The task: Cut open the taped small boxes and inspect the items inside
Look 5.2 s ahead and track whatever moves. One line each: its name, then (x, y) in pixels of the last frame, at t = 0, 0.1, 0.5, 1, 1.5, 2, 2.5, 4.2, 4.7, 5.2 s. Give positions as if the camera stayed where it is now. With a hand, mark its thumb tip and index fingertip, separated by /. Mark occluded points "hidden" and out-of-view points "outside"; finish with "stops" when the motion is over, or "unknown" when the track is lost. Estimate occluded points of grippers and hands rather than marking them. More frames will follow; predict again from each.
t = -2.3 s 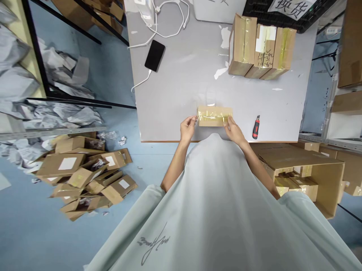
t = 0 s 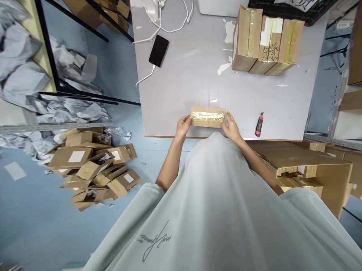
small taped cardboard box: (208, 117) (208, 117) (219, 119) (227, 119) (208, 118) (222, 118) (223, 118) (221, 118) (221, 118) (218, 119)
row of three taped cardboard boxes: (268, 43) (268, 43) (268, 43) (268, 43) (268, 43) (268, 43) (268, 43) (281, 50) (285, 43) (285, 43)
left hand: (192, 116)/(192, 116) (192, 116)/(193, 115) (200, 115)/(201, 115) (216, 118)/(216, 117) (196, 118)/(198, 117) (206, 116)/(204, 114) (208, 116)/(208, 114) (252, 62)/(241, 56) (211, 105)/(201, 95) (211, 128)/(206, 106)
right hand: (218, 119)/(220, 110) (218, 120)/(219, 112) (232, 119)/(231, 117) (238, 121)/(234, 115) (216, 119)/(216, 117) (244, 116)/(244, 113) (237, 118)/(233, 117) (288, 76)/(292, 76) (252, 123)/(257, 120) (250, 115)/(249, 117)

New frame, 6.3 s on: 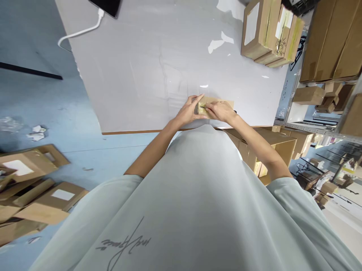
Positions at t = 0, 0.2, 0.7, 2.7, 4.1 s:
red and black utility knife: (218, 109) (218, 109) (226, 108) (234, 113) (239, 113)
left hand: (207, 119)/(203, 95) (207, 118)/(203, 95) (208, 119)/(204, 94) (210, 110)/(193, 93) (199, 114)/(193, 98)
right hand: (207, 109)/(207, 109) (207, 109)/(207, 109) (200, 110)/(201, 109) (211, 111)/(209, 111) (227, 106)/(230, 110)

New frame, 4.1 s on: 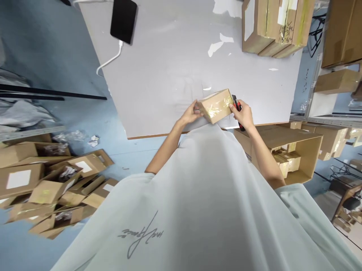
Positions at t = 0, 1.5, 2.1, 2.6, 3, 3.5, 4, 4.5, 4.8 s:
red and black utility knife: (238, 110) (213, 113) (210, 113) (221, 114) (229, 115) (240, 117) (234, 105) stops
left hand: (204, 115)/(198, 100) (205, 102)/(206, 100) (205, 100)/(206, 100) (204, 101)/(205, 101) (205, 101)/(203, 101) (222, 102)/(221, 96) (226, 115)/(226, 101) stops
right hand: (228, 104)/(232, 108) (211, 112)/(209, 111) (207, 112)/(208, 111) unknown

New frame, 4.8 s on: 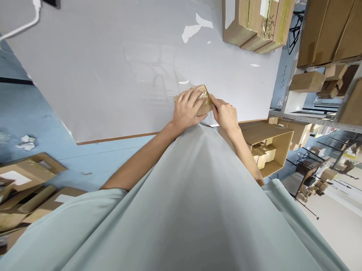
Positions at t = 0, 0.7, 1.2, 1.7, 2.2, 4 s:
red and black utility knife: (214, 105) hidden hidden hidden hidden (221, 99)
left hand: (207, 113)/(208, 100) (208, 114)/(210, 101) (207, 117)/(208, 104) (206, 119)/(204, 107) (206, 118)/(200, 104) (168, 105)/(168, 93)
right hand: (212, 107)/(209, 91) (215, 110)/(214, 101) (219, 114)/(214, 104) (219, 119)/(212, 109) (218, 115)/(210, 106) (216, 100)/(211, 99)

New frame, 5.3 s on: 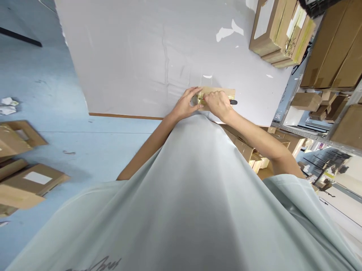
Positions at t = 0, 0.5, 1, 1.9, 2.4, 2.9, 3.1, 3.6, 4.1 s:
small taped cardboard box: (216, 99) (217, 98) (218, 99) (214, 99) (203, 98) (213, 100) (216, 100) stops
red and black utility knife: (228, 102) hidden hidden (246, 102) (229, 112) (233, 105) (234, 108) (211, 106) (207, 102)
left hand: (205, 106)/(202, 89) (207, 105)/(202, 87) (210, 104)/(202, 87) (204, 104)/(196, 87) (181, 101)/(176, 84) (198, 90)/(200, 86) (204, 89)/(204, 88) stops

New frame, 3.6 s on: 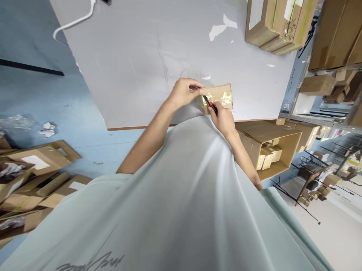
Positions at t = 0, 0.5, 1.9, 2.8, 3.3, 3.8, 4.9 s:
red and black utility knife: (212, 106) (208, 104) (206, 112) (235, 102) (233, 101) hidden (232, 112)
left hand: (206, 92)/(204, 89) (204, 92)/(205, 89) (205, 88)/(201, 88) (230, 107)/(229, 98) (230, 109)/(230, 100) (232, 109)/(234, 100) (232, 111)/(234, 101)
right hand: (210, 108)/(209, 107) (207, 106)/(208, 108) (213, 118)/(208, 120) (235, 102)/(229, 103) (232, 103)/(231, 102) unknown

